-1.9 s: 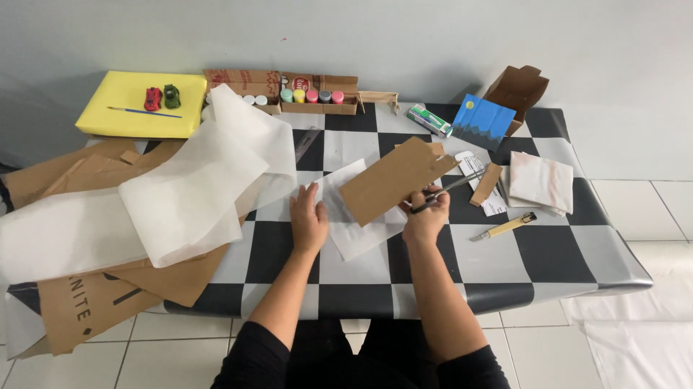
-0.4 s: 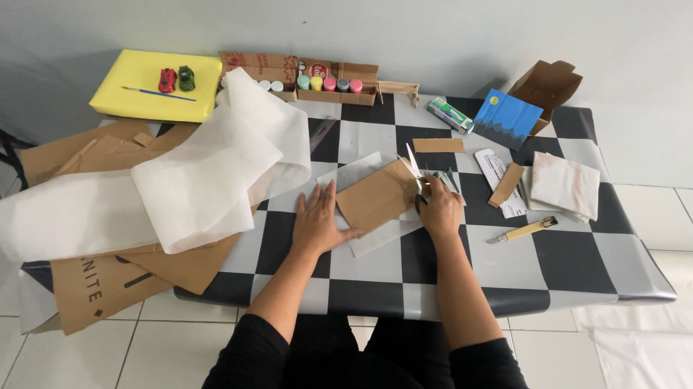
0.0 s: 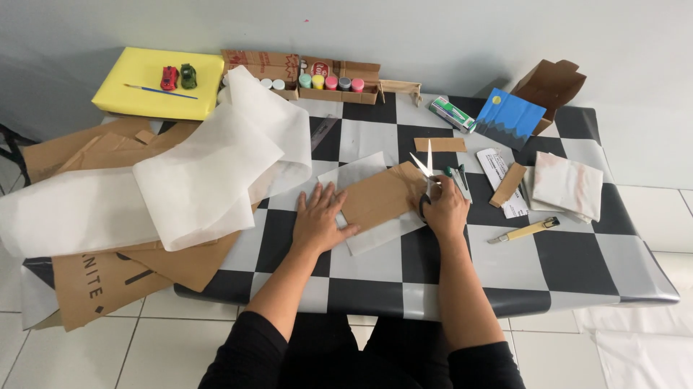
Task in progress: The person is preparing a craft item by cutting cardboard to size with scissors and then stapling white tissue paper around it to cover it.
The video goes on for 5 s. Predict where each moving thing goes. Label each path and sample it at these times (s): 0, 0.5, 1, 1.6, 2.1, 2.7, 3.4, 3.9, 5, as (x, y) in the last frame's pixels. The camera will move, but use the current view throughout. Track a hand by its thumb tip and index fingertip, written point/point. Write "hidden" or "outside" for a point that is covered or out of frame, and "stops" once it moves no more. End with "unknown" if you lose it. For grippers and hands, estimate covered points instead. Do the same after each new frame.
black-handled scissors: (429, 178) (432, 180) (424, 182) (432, 181) (402, 216) (460, 216) (451, 218) (458, 220) (461, 215)
small white tissue sheet: (371, 205) (371, 205) (371, 205) (371, 205) (366, 204) (371, 192) (362, 189) stops
left hand: (361, 230)/(344, 192) (360, 234)/(345, 193) (359, 235)/(344, 193) (359, 233)/(343, 195) (365, 229)/(344, 194) (377, 207)/(379, 186) (378, 208)/(378, 185) (377, 208)/(376, 185) (372, 206)/(376, 187)
right hand: (423, 194)/(436, 179) (425, 198)/(438, 181) (422, 203)/(431, 182) (426, 199)/(437, 183) (389, 226)/(401, 219) (469, 237)/(471, 209) (466, 237)/(462, 223) (476, 232)/(473, 230) (395, 211)/(393, 196)

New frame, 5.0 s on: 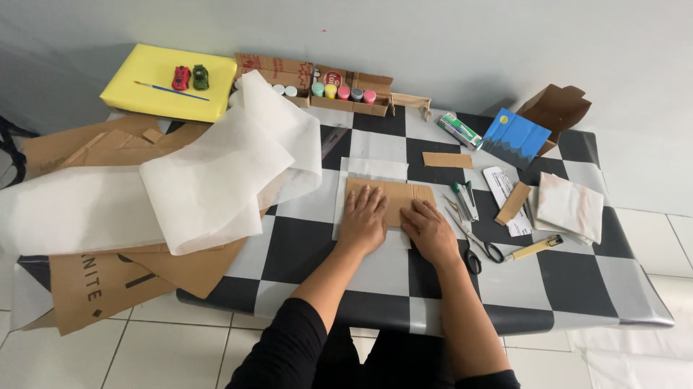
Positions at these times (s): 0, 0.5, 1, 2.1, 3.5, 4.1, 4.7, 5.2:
yellow utility knife: (533, 249) (533, 249) (534, 247) (471, 214) (424, 201) stops
clear plastic ruler: (334, 140) (334, 140) (334, 140) (334, 140) (396, 195) stops
left hand: (383, 220)/(387, 200) (376, 211)/(384, 203) (385, 215)/(385, 195) (383, 212)/(386, 198) (400, 196)/(385, 172) (402, 229)/(404, 195) (401, 230)/(398, 191) (399, 230)/(404, 194)
right hand: (403, 225)/(402, 210) (440, 227)/(443, 210) (531, 248)/(533, 243) (458, 222)/(462, 201) (398, 215)/(412, 189) (402, 213)/(411, 189) stops

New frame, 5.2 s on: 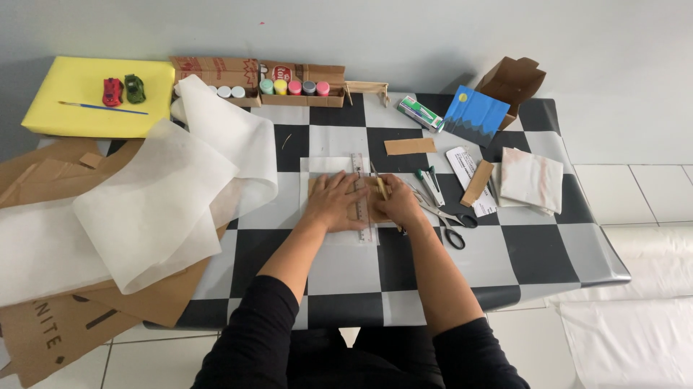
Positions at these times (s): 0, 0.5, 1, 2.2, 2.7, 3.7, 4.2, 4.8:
yellow utility knife: (386, 196) (386, 194) (385, 201) (371, 202) (370, 205) (376, 241) (382, 243) (369, 202)
right hand: (374, 203)/(377, 180) (382, 198)/(379, 178) (375, 200)/(379, 185) (373, 211)/(373, 191) (369, 209)/(368, 190) (378, 254)/(375, 228) (384, 253)/(382, 228) (370, 210)/(370, 189)

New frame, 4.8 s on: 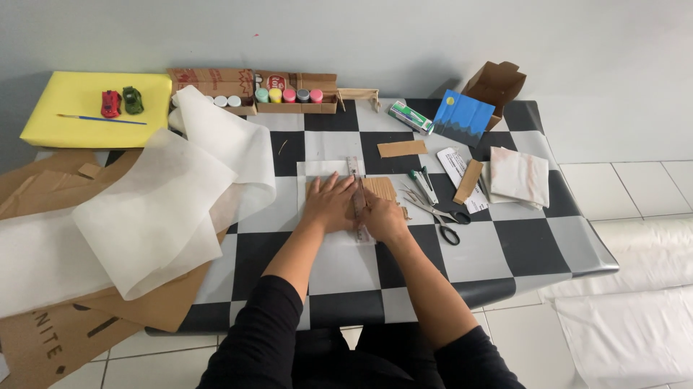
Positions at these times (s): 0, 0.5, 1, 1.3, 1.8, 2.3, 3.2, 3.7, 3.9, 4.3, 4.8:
brown cardboard panel: (343, 202) (343, 202) (343, 202) (343, 202) (340, 203) (346, 199) (347, 211) (356, 220) (349, 227) (343, 217) (358, 187)
yellow utility knife: (366, 203) (375, 242) (387, 255) (448, 216) (469, 232) stops
clear plastic ruler: (358, 200) (359, 200) (364, 200) (362, 204) (358, 201) (364, 182) (405, 210) stops
small white tissue sheet: (334, 202) (334, 202) (334, 202) (334, 202) (326, 202) (327, 191) (316, 216) stops
left hand: (361, 227)/(359, 184) (362, 225)/(357, 184) (363, 225)/(357, 183) (355, 203)/(352, 181) (343, 222)/(342, 184) (354, 229)/(343, 181) (351, 242)/(332, 198) (378, 254)/(343, 188) (352, 205)/(338, 185) (342, 196)/(334, 196) (324, 189)/(303, 181)
right hand: (367, 211)/(366, 191) (376, 253)/(373, 229) (377, 266)/(374, 239) (439, 220)/(440, 205) (352, 220)/(353, 207) (352, 215)/(357, 199) (381, 212)/(368, 202) (372, 215)/(369, 209) (367, 215)/(366, 209) (372, 219)/(368, 189) (386, 194)/(387, 190)

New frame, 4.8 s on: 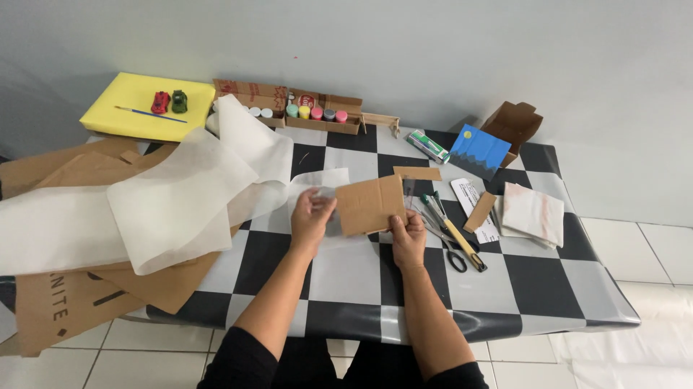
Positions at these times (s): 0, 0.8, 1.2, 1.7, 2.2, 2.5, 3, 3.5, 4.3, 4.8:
brown cardboard panel: (369, 205) (348, 199) (346, 193) (344, 194) (344, 193) (344, 193) (335, 186) (348, 197) (354, 201) (361, 207)
black-handled scissors: (446, 239) (446, 239) (446, 239) (446, 239) (446, 234) (443, 243) (396, 247) (377, 248) (381, 248) (387, 248)
left hand: (335, 198)/(317, 191) (321, 202)/(321, 202) (345, 202)/(347, 201) (342, 203)/(350, 202) (343, 202)/(350, 201) (340, 202)/(347, 200) (333, 196)/(336, 192) (348, 210)/(353, 208) (356, 211)/(363, 212) (365, 224)/(357, 213)
right hand: (395, 216)/(397, 212) (391, 217)/(415, 197) (404, 222)/(413, 202) (467, 262)/(462, 249) (461, 262)/(458, 246) (451, 264)/(456, 253) (379, 269)/(383, 249) (370, 265)/(369, 253) (367, 267)/(374, 255) (370, 263)/(377, 254)

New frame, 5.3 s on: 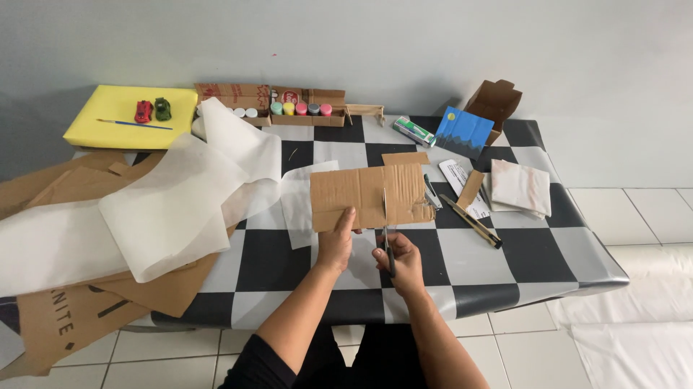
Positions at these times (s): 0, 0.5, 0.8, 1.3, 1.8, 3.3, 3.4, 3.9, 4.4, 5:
brown cardboard panel: (356, 199) (362, 204) (364, 207) (366, 210) (367, 214) (371, 217) (367, 215) (321, 199) (348, 192) (343, 183)
black-handled scissors: (387, 232) (393, 228) (396, 226) (400, 222) (403, 221) (410, 226) (428, 219) (425, 222) (428, 214) (428, 214)
small white tissue sheet: (309, 204) (309, 204) (309, 204) (309, 204) (309, 204) (309, 204) (309, 204) (309, 204) (352, 196) (343, 184)
ragged cardboard offcut: hidden hidden hidden hidden hidden (432, 212) (442, 198) (462, 192) stops
left hand: (353, 207)/(352, 207) (360, 212)/(356, 204) (363, 216)/(358, 205) (367, 220)/(360, 208) (369, 225)/(356, 207) (376, 228)/(362, 209) (371, 222)/(363, 213) (317, 199)/(288, 185) (345, 218)/(334, 198) (341, 208)/(330, 186)
right hand: (370, 251)/(377, 242) (373, 249)/(383, 241) (376, 247)/(387, 241) (378, 245)/(392, 258) (381, 239)/(392, 239) (392, 241)/(398, 238) (406, 226)/(413, 224) (441, 229)/(446, 219) (387, 196)/(385, 187) (350, 196)/(359, 176)

